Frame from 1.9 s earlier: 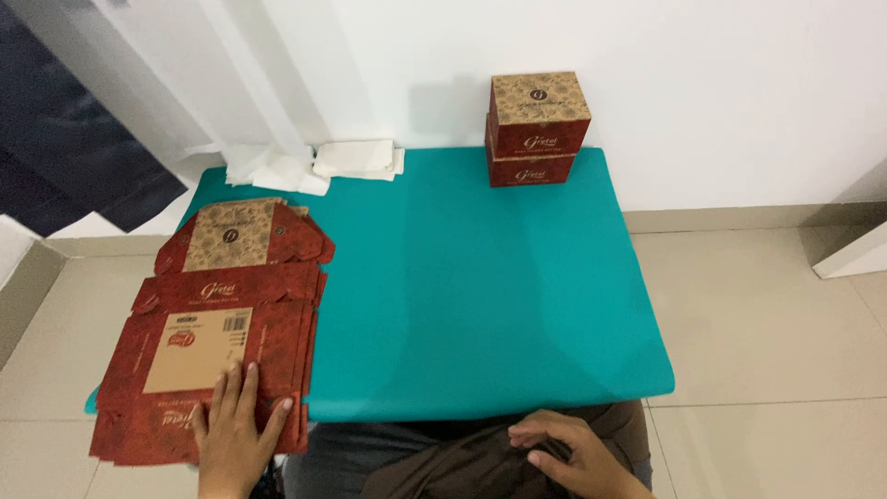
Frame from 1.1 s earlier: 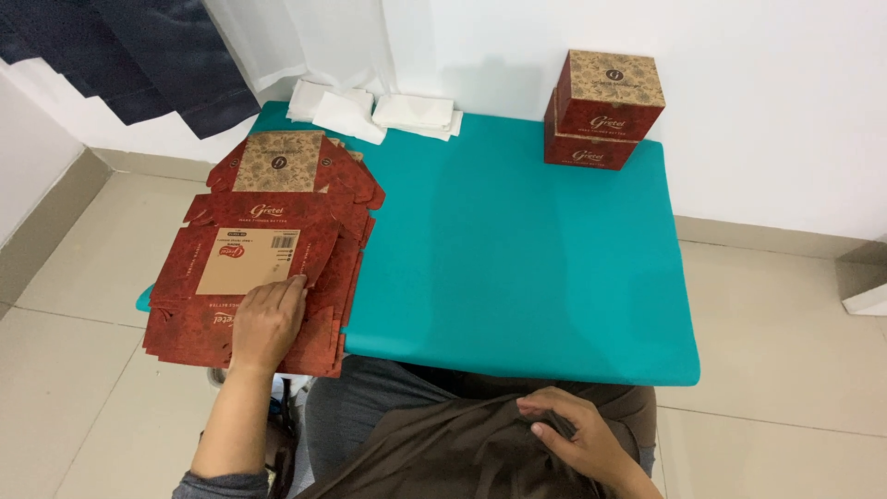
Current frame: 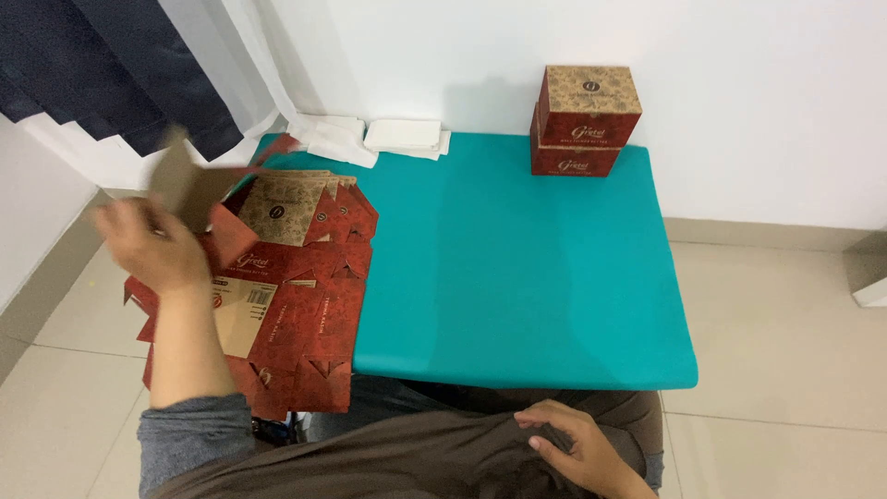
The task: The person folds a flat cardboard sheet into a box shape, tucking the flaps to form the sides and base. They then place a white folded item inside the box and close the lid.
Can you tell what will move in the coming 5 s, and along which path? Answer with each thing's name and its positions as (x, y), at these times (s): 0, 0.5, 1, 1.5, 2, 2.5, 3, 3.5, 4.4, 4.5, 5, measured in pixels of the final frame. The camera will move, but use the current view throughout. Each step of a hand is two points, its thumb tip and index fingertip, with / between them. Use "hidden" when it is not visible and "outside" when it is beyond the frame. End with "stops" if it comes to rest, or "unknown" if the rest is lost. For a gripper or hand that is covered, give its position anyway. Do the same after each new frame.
flat red and brown cardboard box sheet: (211, 194) (253, 141) (479, 277) (504, 286) (498, 272) (488, 264) (488, 255) (489, 253) (483, 254) stops
left hand: (149, 205)/(151, 216) (190, 198)/(183, 190) (394, 279)/(396, 265) (431, 311)/(422, 317) (469, 389)/(468, 346) (471, 378)/(476, 361) (490, 377)/(494, 352) (507, 384)/(515, 345) (496, 378)/(501, 347) (485, 379)/(490, 345) (464, 385)/(476, 361)
right hand: (531, 436)/(515, 419) (508, 433)/(494, 415) (536, 377)/(559, 329) (587, 336)/(582, 308) (581, 369)/(590, 334) (555, 352)/(556, 319) (566, 364)/(591, 329) (517, 401)/(518, 362) (503, 365)/(519, 345) (514, 362)/(528, 345) (533, 359)/(550, 334)

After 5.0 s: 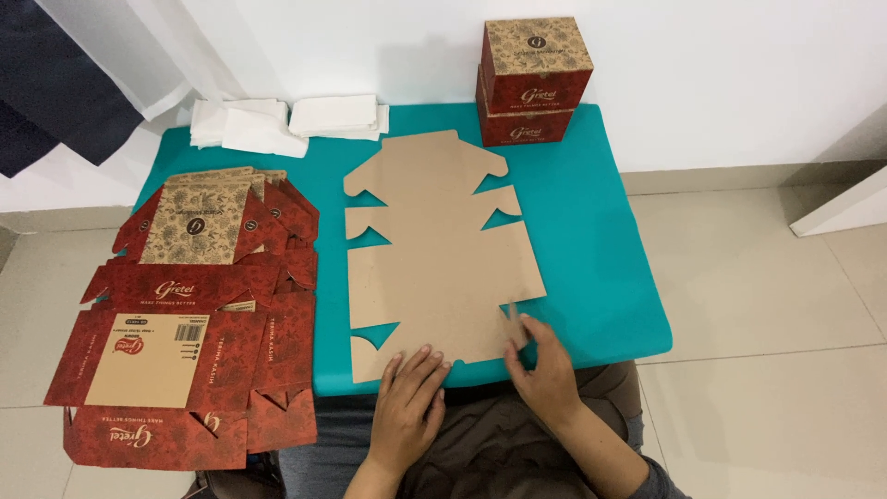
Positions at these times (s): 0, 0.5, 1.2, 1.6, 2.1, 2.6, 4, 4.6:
left hand: (440, 390)/(450, 363) (406, 393)/(407, 373) (410, 396)/(397, 354) (427, 376)/(424, 331) (431, 405)/(432, 364) (455, 394)/(451, 352) (468, 397)/(471, 355) (385, 353)/(351, 322)
right hand: (508, 348)/(522, 319) (482, 373)/(483, 339) (473, 383)/(469, 338) (474, 381)/(470, 338) (473, 382)/(470, 339) (512, 354)/(521, 316) (482, 325)/(476, 265) (483, 343)/(492, 291)

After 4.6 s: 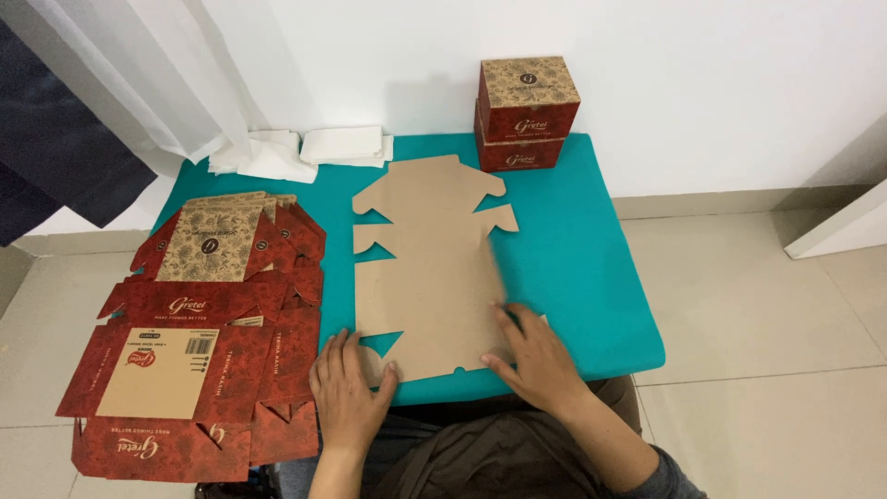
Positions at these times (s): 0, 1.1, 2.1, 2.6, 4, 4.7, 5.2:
flat red and brown cardboard box sheet: (434, 261) (446, 259) (445, 280) (442, 284) (437, 287) (434, 291) (428, 277)
left hand: (390, 367)/(357, 336) (423, 316)/(412, 275) (414, 333)/(427, 321) (488, 381)/(478, 362) (499, 387)/(492, 340) (339, 332)/(313, 294) (368, 388)/(373, 367)
right hand: (484, 356)/(492, 306) (446, 403)/(452, 346) (540, 343)/(535, 335) (569, 285)/(557, 265) (505, 403)/(508, 330) (576, 316)/(566, 298) (535, 214)/(519, 185)

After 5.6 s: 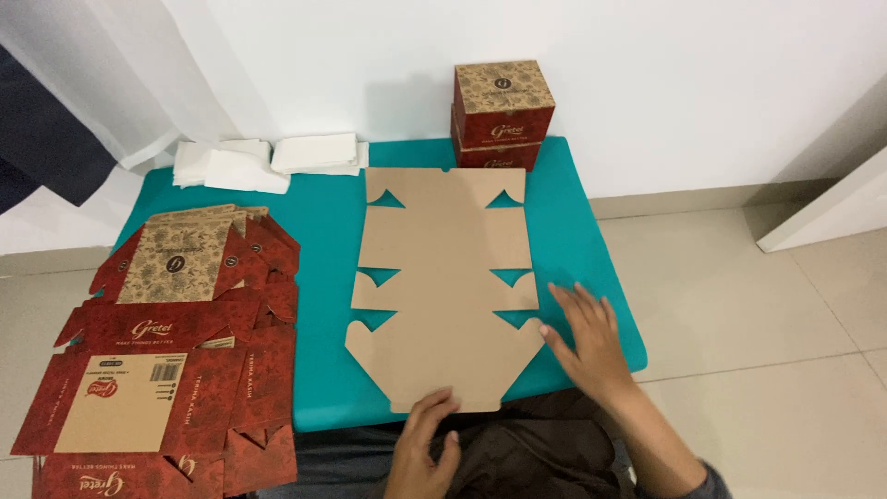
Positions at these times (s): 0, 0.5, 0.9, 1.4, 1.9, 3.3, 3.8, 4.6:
flat red and brown cardboard box sheet: (446, 277) (427, 276) (420, 274) (416, 275) (418, 277) (418, 275) stops
left hand: (450, 433)/(458, 405) (469, 430)/(472, 397) (464, 407)/(465, 381) (462, 409)/(465, 382) (461, 408)/(466, 383) (470, 416)/(468, 358) (467, 416)/(465, 363) (431, 400)/(433, 382)
right hand: (544, 329)/(550, 289) (516, 328)/(518, 289) (504, 316)/(517, 267) (473, 345)/(464, 294) (477, 353)/(468, 298) (493, 438)/(477, 372) (474, 395)/(468, 330) (502, 394)/(508, 346)

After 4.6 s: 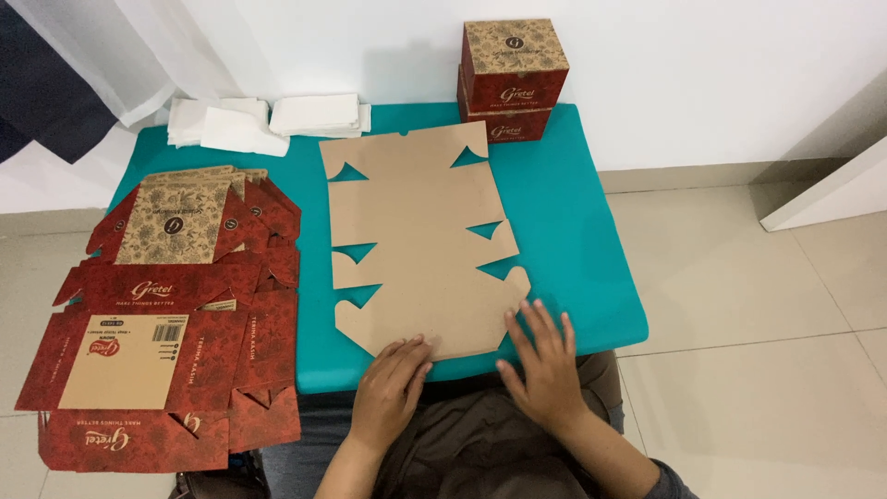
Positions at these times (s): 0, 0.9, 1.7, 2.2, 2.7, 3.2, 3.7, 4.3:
left hand: (427, 366)/(429, 349) (391, 389)/(395, 350) (392, 381)/(400, 344) (398, 329)/(395, 292) (403, 387)/(412, 350) (368, 303)/(359, 276) (359, 283)/(383, 249) (371, 277)/(381, 272)
right hand: (497, 361)/(505, 315) (476, 385)/(477, 338) (441, 393)/(429, 372) (445, 394)/(429, 373) (446, 395)/(430, 371) (444, 398)/(430, 372) (446, 397)/(431, 373) (493, 355)/(479, 352)

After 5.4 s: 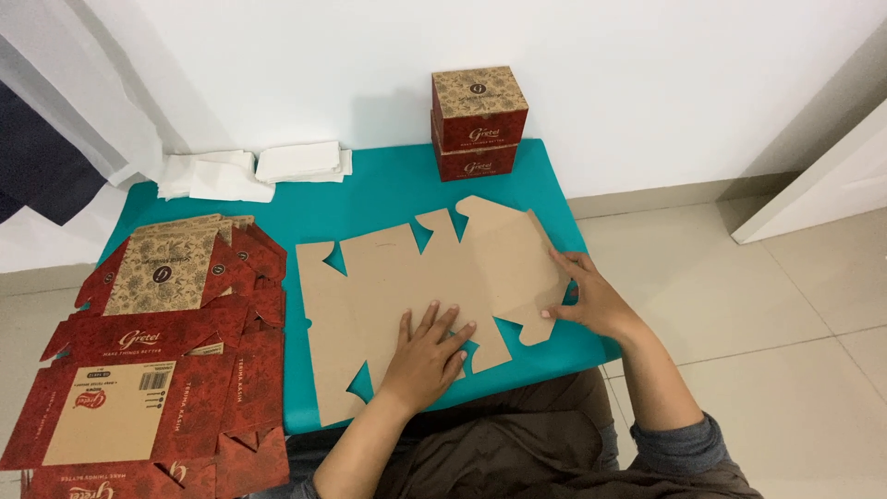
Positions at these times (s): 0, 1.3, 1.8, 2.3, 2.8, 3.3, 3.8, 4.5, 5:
flat red and brown cardboard box sheet: (430, 298) (416, 307) (410, 310) (401, 312) (459, 292) (418, 309) (412, 307) (413, 309) (396, 318)
left hand: (463, 354)/(473, 325) (432, 363)/(426, 334) (434, 363)/(426, 334) (412, 370)/(393, 313) (395, 370)/(395, 339) (393, 367)/(336, 322) (384, 369)/(380, 336) (384, 366)/(380, 337) (389, 371)/(382, 350)
right hand: (543, 312)/(552, 249) (456, 293)/(457, 250) (476, 365)/(485, 305) (427, 340)/(438, 290) (572, 259)/(577, 290) (412, 347)/(404, 325) (478, 364)/(472, 312) (474, 364)/(472, 305) (450, 360)/(439, 326)

